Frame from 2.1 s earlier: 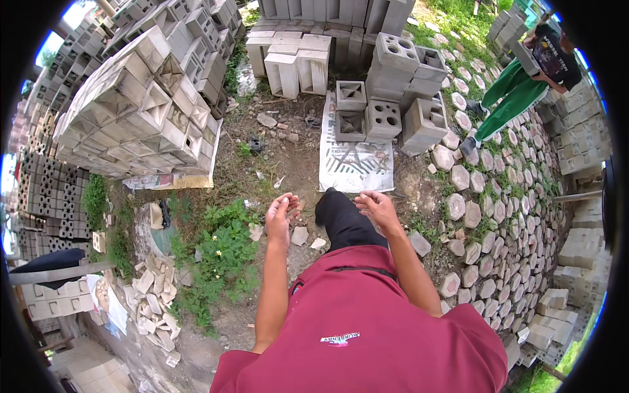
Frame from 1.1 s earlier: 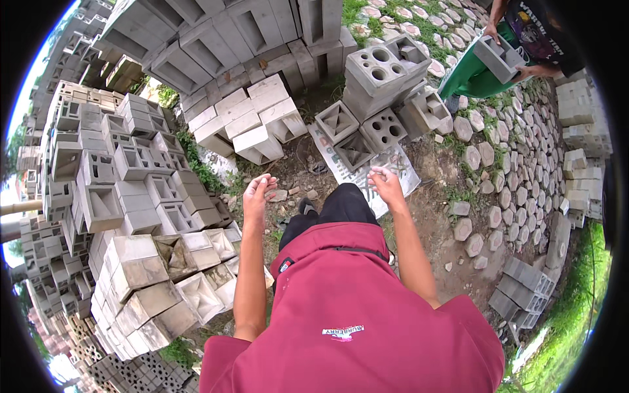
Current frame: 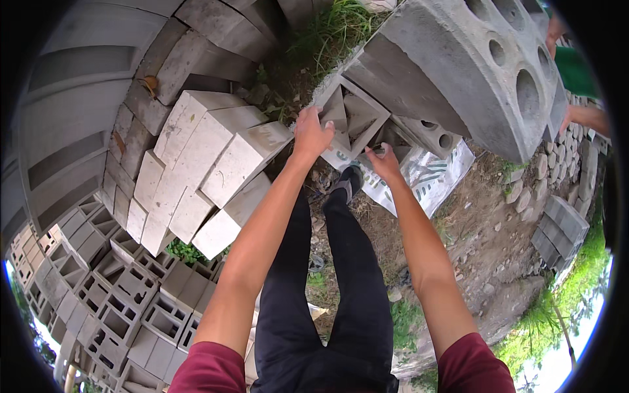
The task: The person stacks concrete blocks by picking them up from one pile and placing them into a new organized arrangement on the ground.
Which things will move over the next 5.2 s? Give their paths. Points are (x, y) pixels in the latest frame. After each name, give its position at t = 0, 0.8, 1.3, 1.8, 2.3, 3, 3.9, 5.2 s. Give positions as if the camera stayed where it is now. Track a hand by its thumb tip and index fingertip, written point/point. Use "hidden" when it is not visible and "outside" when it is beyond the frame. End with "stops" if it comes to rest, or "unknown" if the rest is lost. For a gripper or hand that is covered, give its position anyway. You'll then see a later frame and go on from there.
square concrete block with triangular star pattern: (349, 116) (361, 157) (361, 348) (448, 380) (497, 371) (535, 344) (542, 329) (555, 293)
left hand: (330, 123)/(320, 108) (329, 156)/(328, 143) (332, 330)/(336, 317) (468, 371)/(458, 360) (526, 361)/(516, 357) (559, 326)/(551, 323) (557, 318)/(550, 317) (565, 285)/(560, 284)
right hand: (368, 149)/(385, 144) (370, 187)/(380, 176) (360, 390)/(378, 370) outside outside/(489, 387) (520, 373)/(525, 362) (537, 346)/(536, 337) (552, 304)/(552, 301)

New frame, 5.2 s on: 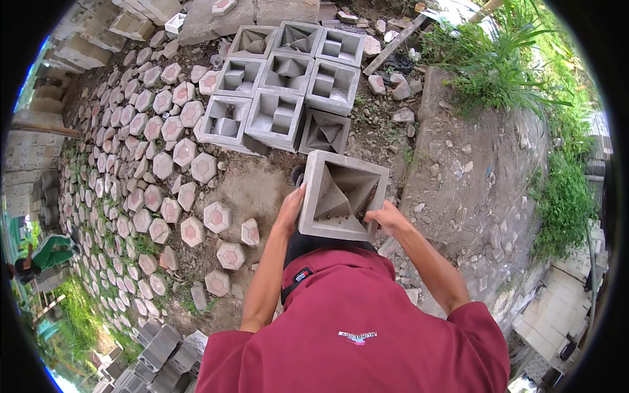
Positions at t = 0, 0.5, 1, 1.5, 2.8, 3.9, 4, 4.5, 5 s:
square concrete block with triangular star pattern: (343, 196) (332, 147) (328, 137) (328, 141) (326, 143) (323, 149) (324, 148) (310, 143) (322, 130)
left hand: (302, 184)/(313, 186) (292, 163)/(311, 162) (297, 157)/(306, 150) (300, 158)/(308, 154) (300, 159)/(308, 155) (295, 162)/(303, 159) (294, 162)/(303, 159) (291, 153)/(299, 154) (285, 155)/(296, 156)
right hand: (367, 218)/(365, 208) (347, 168)/(345, 163) (343, 156)/(344, 149) (361, 144)/(350, 150) (355, 141)/(346, 144) (345, 149)/(338, 150) (344, 150)/(338, 152) (340, 145)/(331, 149) (352, 145)/(342, 153)

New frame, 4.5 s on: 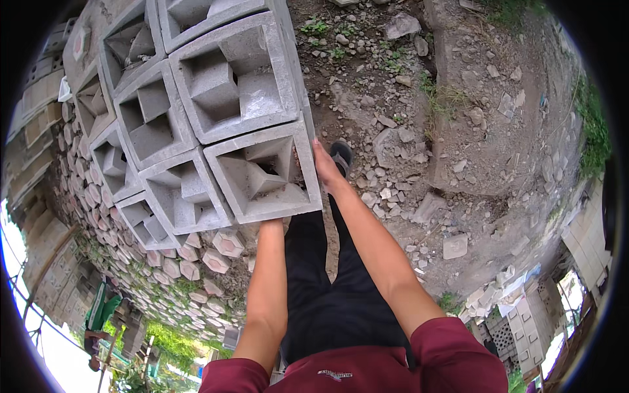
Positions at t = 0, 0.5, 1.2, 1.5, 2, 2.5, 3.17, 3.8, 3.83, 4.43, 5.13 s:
left hand: (252, 187)/(265, 174) (239, 223)/(258, 202) (257, 343)/(261, 325) (308, 379)/(307, 369) (341, 386)/(337, 381) (340, 386)/(336, 382) (330, 391)/(327, 388) (316, 391)/(314, 388) (315, 391)/(312, 388) outside outside/(298, 391)
right hand: (316, 140)/(305, 144) (330, 179)/(320, 178) (337, 306)/(328, 294) (313, 354)/(313, 346) (315, 378)/(319, 373) (303, 384)/(307, 380) (307, 387)/(309, 384) (293, 389)/(295, 386) (291, 389)/(293, 386) (283, 392)/(284, 389) (279, 390)/(280, 387)

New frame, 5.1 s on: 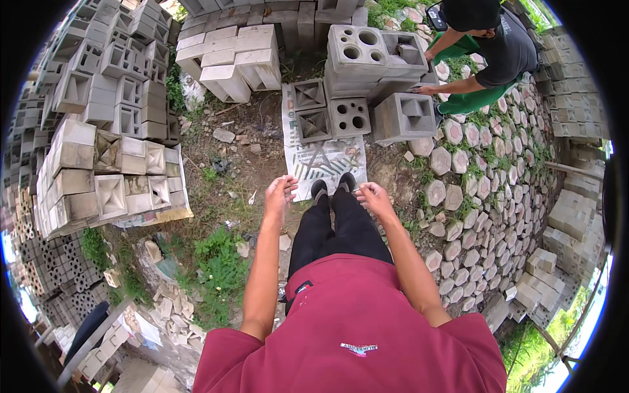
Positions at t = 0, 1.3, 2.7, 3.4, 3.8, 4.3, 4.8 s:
square gray concrete block with stepped wedge pattern: (413, 115) (409, 126) (428, 207) (396, 342) (383, 358) (419, 365) (441, 354)
left hand: (285, 175)/(293, 175) (372, 108)/(371, 114) (455, 162)/(446, 176) (438, 336)/(423, 335) (423, 360)/(409, 357) (448, 362)/(437, 360) (459, 354)/(454, 351)
right hand: (362, 184)/(360, 187) (437, 115)/(426, 118) (446, 253)/(442, 237) (378, 366)/(384, 351) (361, 382)/(367, 370) (402, 385)/(407, 374) (430, 371)/(431, 363)

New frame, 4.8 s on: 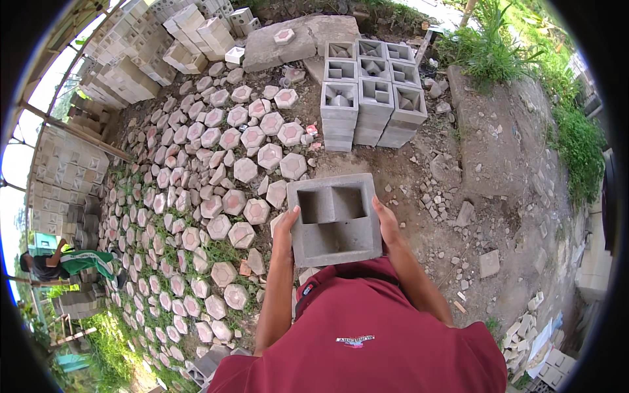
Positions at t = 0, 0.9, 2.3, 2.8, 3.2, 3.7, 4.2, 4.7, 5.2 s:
square gray concrete block with stepped wedge pattern: (334, 220) (300, 106) (277, 27) (276, 38) (279, 49) (307, 87) (317, 102) stops
left hand: (296, 208)/(306, 209) (267, 99)/(278, 106) (269, 23)/(274, 24) (276, 30)/(286, 34) (281, 40)/(290, 44) (308, 78)/(315, 80) (318, 92)/(324, 94) stops
right hand: (378, 200)/(366, 198) (333, 85)/(326, 95) (283, 29)/(293, 32) (274, 40)/(284, 48) (280, 54)/(285, 62) (308, 93)/(311, 98) (318, 106)/(321, 112) (323, 111)/(327, 117) (323, 111)/(326, 117)

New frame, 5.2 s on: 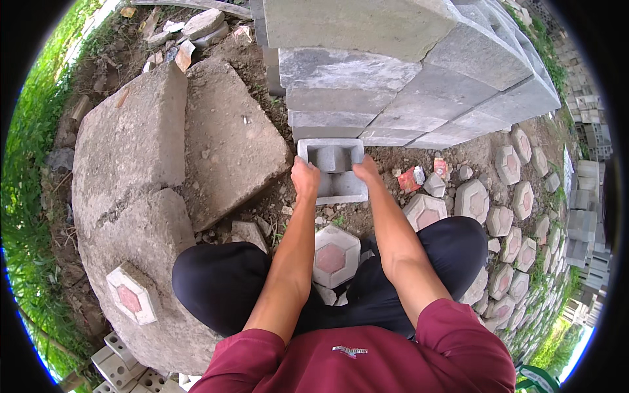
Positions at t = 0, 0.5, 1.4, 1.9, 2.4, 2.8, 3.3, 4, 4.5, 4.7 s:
square gray concrete block with stepped wedge pattern: (332, 171) (335, 171) (363, 172) (354, 172) (353, 172) (352, 172) (346, 171) (374, 165) stops
left hand: (311, 164)/(303, 163) (311, 165)/(303, 159) (344, 160)/(332, 157) (337, 160)/(325, 162) (335, 155)/(325, 157) (334, 156)/(323, 156) (336, 155)/(323, 154) (400, 184)/(274, 96) unknown
right hand: (355, 164)/(364, 157) (358, 165)/(366, 157) (384, 165)/(395, 158) (376, 163)/(386, 158) (376, 162)/(386, 159) (376, 162)/(386, 160) (371, 162)/(384, 157) (483, 203)/(488, 190) unknown

